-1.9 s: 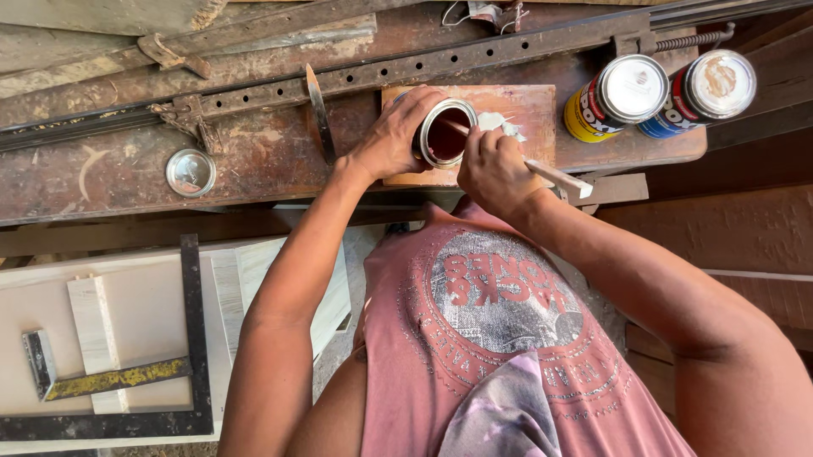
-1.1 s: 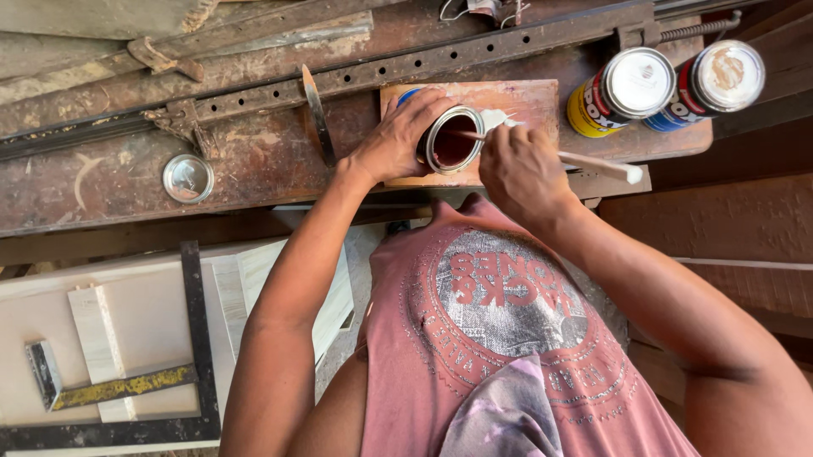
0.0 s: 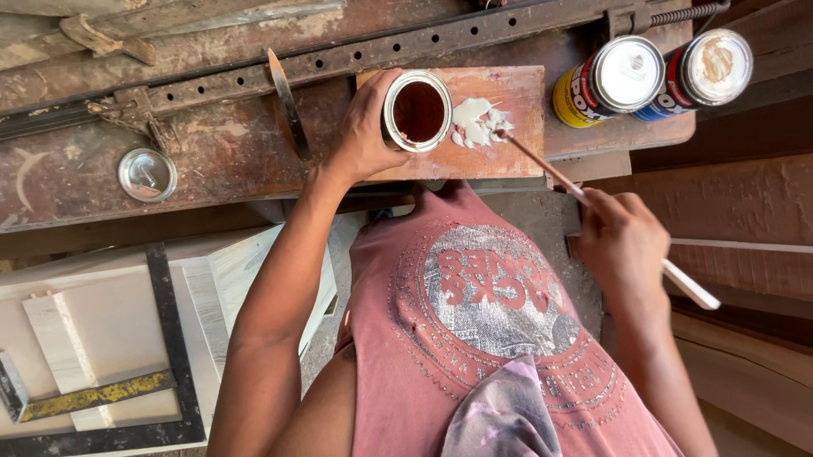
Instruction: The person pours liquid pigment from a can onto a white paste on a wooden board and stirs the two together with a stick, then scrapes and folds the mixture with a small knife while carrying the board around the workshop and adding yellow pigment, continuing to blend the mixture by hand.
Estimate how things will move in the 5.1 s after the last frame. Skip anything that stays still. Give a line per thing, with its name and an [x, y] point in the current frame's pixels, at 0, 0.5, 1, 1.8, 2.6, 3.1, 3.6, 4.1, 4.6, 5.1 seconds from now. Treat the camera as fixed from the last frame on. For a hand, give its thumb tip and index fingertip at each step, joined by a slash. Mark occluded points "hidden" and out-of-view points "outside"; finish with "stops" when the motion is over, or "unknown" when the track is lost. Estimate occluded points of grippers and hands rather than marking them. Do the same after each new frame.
blue and red epoxy can: [414, 112] [413, 125] [419, 128] [421, 125] [429, 119] [420, 125] [410, 140] [419, 135] [414, 137] [412, 138]
long wooden stirring stick: [587, 202] [562, 211] [519, 162] [529, 160] [592, 188] [567, 211] [604, 218] [517, 175] [516, 175] [538, 149]
left hand: [414, 152]/[395, 71] [410, 160]/[394, 85] [416, 159]/[407, 87] [419, 159]/[424, 90] [430, 154]/[413, 80] [424, 158]/[399, 85] [422, 175]/[395, 115] [425, 167]/[413, 107] [422, 172]/[406, 113] [422, 176]/[410, 117]
right hand: [592, 207]/[588, 193] [569, 221]/[564, 208] [503, 167]/[493, 139] [467, 155]/[476, 141] [596, 193]/[591, 184] [566, 211]/[562, 198] [605, 220]/[601, 211] [452, 173]/[450, 137] [457, 176]/[460, 154] [461, 163]/[463, 141]

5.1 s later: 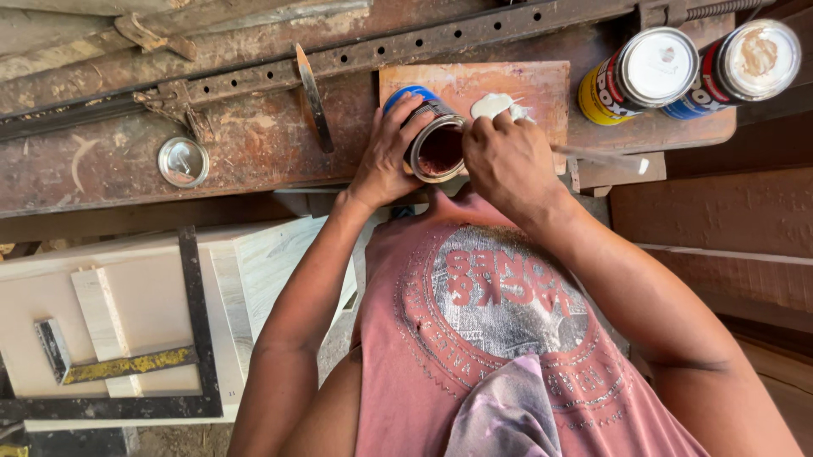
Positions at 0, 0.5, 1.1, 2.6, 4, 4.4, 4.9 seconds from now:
blue and red epoxy can: [428, 136] [431, 130] [442, 122] [445, 128] [446, 120] [440, 119] [356, 112]
long wooden stirring stick: [555, 149] [553, 155] [645, 196] [550, 169] [623, 218] [599, 208] [645, 187]
left hand: [438, 174]/[426, 114] [437, 163]/[418, 99] [444, 159]/[423, 87] [453, 163]/[444, 98] [454, 157]/[429, 84] [448, 155]/[417, 83] [395, 139]/[319, 101]
right hand: [476, 161]/[479, 140] [519, 155]/[502, 136] [670, 202]/[646, 184] [511, 167]/[509, 139] [618, 212]/[613, 198] [600, 213]/[591, 195] [648, 200]/[646, 177]

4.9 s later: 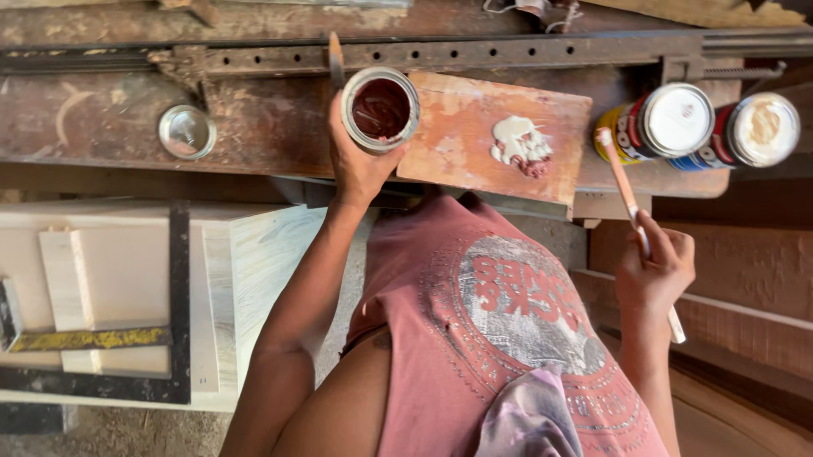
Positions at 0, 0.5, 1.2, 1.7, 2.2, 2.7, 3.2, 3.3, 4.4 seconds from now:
blue and red epoxy can: [380, 110] [259, 112] [262, 125] [262, 125] [262, 125] [262, 125] [262, 125] [255, 120] [292, 109]
round metal can lid: [187, 132] [187, 132] [207, 126] [151, 120] [274, 112] [232, 118] [235, 148] [241, 150] [283, 123]
long wooden stirring stick: [638, 226] [601, 167] [535, 162] [585, 213] [555, 207] [588, 220] [483, 172] [454, 166] [421, 122]
left hand: [409, 142]/[341, 93] [312, 124]/[226, 117] [248, 149]/[178, 87] [206, 151]/[128, 123] [324, 171]/[312, 97] [295, 148]/[253, 83] [286, 165]/[234, 115] [296, 163]/[242, 111] [335, 144]/[305, 78]
right hand: [638, 238]/[641, 217] [615, 197]/[614, 176] [554, 181]/[549, 167] [591, 234]/[593, 214] [561, 219]/[563, 200] [594, 236]/[596, 217] [492, 183]/[476, 158] [467, 176]/[444, 151] [379, 126]/[374, 95]

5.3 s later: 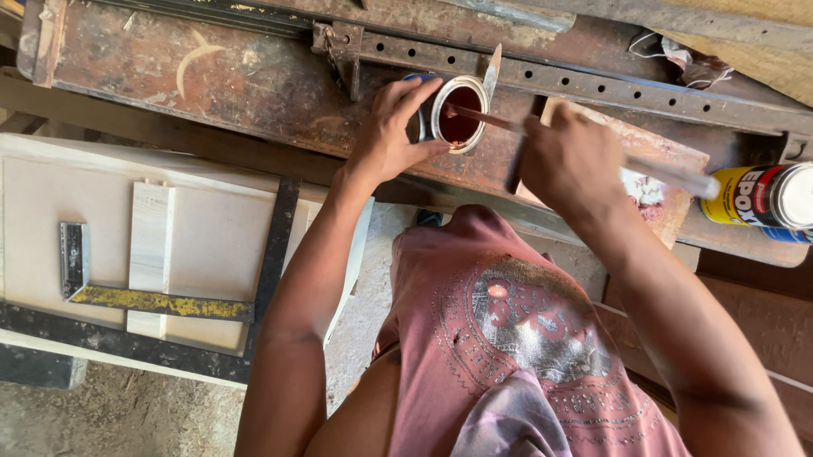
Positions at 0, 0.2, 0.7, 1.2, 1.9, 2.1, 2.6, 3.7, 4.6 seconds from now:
blue and red epoxy can: [450, 113] [424, 101] [432, 115] [416, 112] stops
round metal can lid: [418, 124] [387, 123] [413, 104] [400, 101] [409, 102] stops
long wooden stirring stick: [565, 145] [602, 178] [653, 292] [641, 303] [610, 293] [622, 308] [597, 141] [513, 201] [529, 200]
small metal knife: [492, 76] [492, 76] [492, 76] [492, 76] [492, 76] [492, 76] [492, 76] [651, 237] [651, 222]
left hand: [446, 147]/[432, 81] [423, 142]/[391, 78] [445, 139]/[439, 65] [427, 136]/[421, 79] [471, 173]/[473, 139] [471, 178]/[475, 150] [559, 198]/[565, 164] [516, 204]/[517, 193] [529, 205]/[536, 188]
right hand: [535, 152]/[528, 136] [604, 181]/[592, 161] [657, 294]/[661, 278] [646, 305]/[652, 293] [604, 302]/[613, 282] [618, 310]/[626, 292] [586, 161]/[587, 155] [633, 263]/[637, 241] [629, 245]/[636, 224]

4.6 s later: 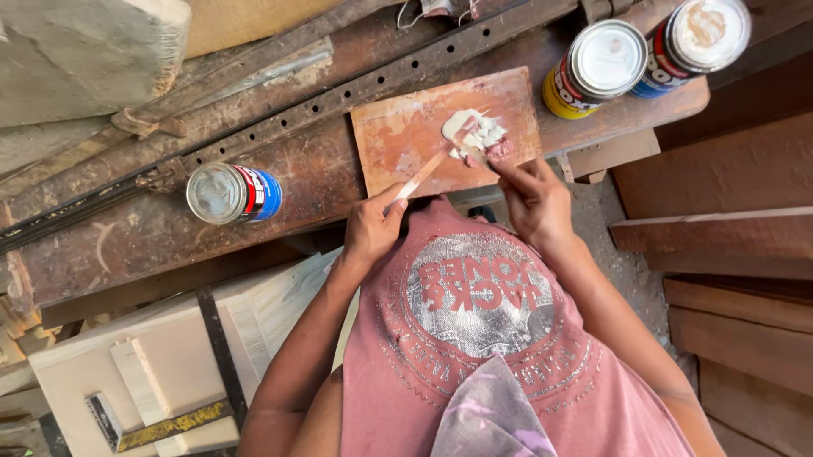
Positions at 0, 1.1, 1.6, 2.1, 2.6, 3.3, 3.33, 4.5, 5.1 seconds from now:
long wooden stirring stick: [401, 194] [399, 191] [396, 190] [397, 189] [396, 190] [378, 196] [378, 196] [393, 201] [396, 195]
small metal knife: [489, 160] [520, 136] [487, 152] [475, 159] [480, 156] [536, 140] [536, 139] [494, 138] [473, 152]
left hand: [403, 199]/[402, 180] [398, 199]/[399, 179] [393, 199]/[396, 181] [397, 198]/[393, 179] [397, 199]/[391, 186] [379, 202]/[374, 195] [379, 201]/[374, 194] [396, 207]/[393, 191] [399, 201]/[396, 187]
right hand: [508, 184]/[496, 164] [524, 152]/[518, 132] [506, 168]/[495, 151] [497, 178]/[485, 161] [502, 178]/[491, 162] [555, 158]/[545, 138] [552, 159]/[543, 138] [512, 158]/[500, 140] [493, 165]/[477, 152]

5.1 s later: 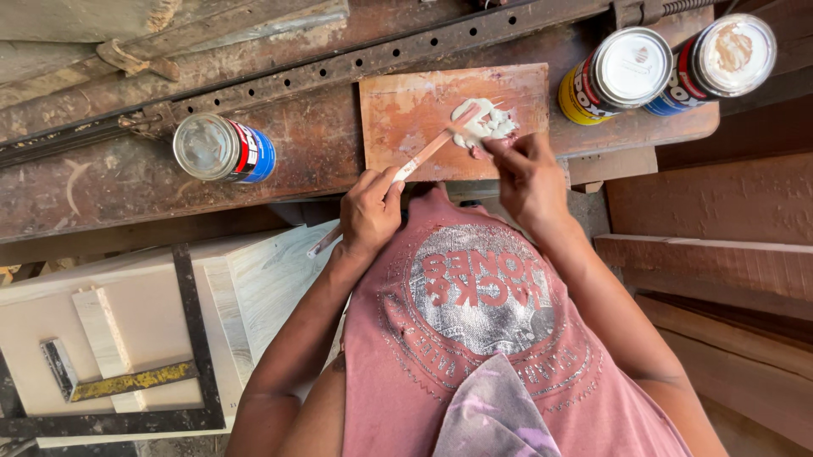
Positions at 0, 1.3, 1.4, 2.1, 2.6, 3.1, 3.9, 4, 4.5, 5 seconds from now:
long wooden stirring stick: [398, 176] [392, 181] [392, 182] [393, 179] [388, 182] [388, 176] [216, 115] [217, 118] [205, 139] [205, 139]
small metal knife: [484, 143] [483, 146] [500, 136] [481, 152] [528, 128] [536, 148] [560, 141] [566, 144] [569, 165] [578, 150]
rectangular wooden mixing board: [453, 123] [453, 123] [453, 123] [453, 123] [453, 123] [453, 123] [453, 123] [453, 123] [453, 123] [460, 138]
left hand: [400, 183]/[399, 169] [394, 180]/[394, 170] [395, 181]/[396, 171] [395, 182]/[393, 170] [395, 183]/[391, 175] [392, 180]/[389, 172] [261, 120]/[207, 95] [274, 136]/[210, 103] [389, 158]/[355, 135] [413, 176]/[385, 174]
right hand: [500, 160]/[487, 144] [504, 169]/[493, 148] [514, 159]/[503, 139] [511, 174]/[497, 151] [540, 150]/[534, 133] [550, 167]/[547, 151] [576, 162]/[574, 149] [583, 167]/[582, 153] [579, 190]/[583, 180] [583, 172]/[581, 174]

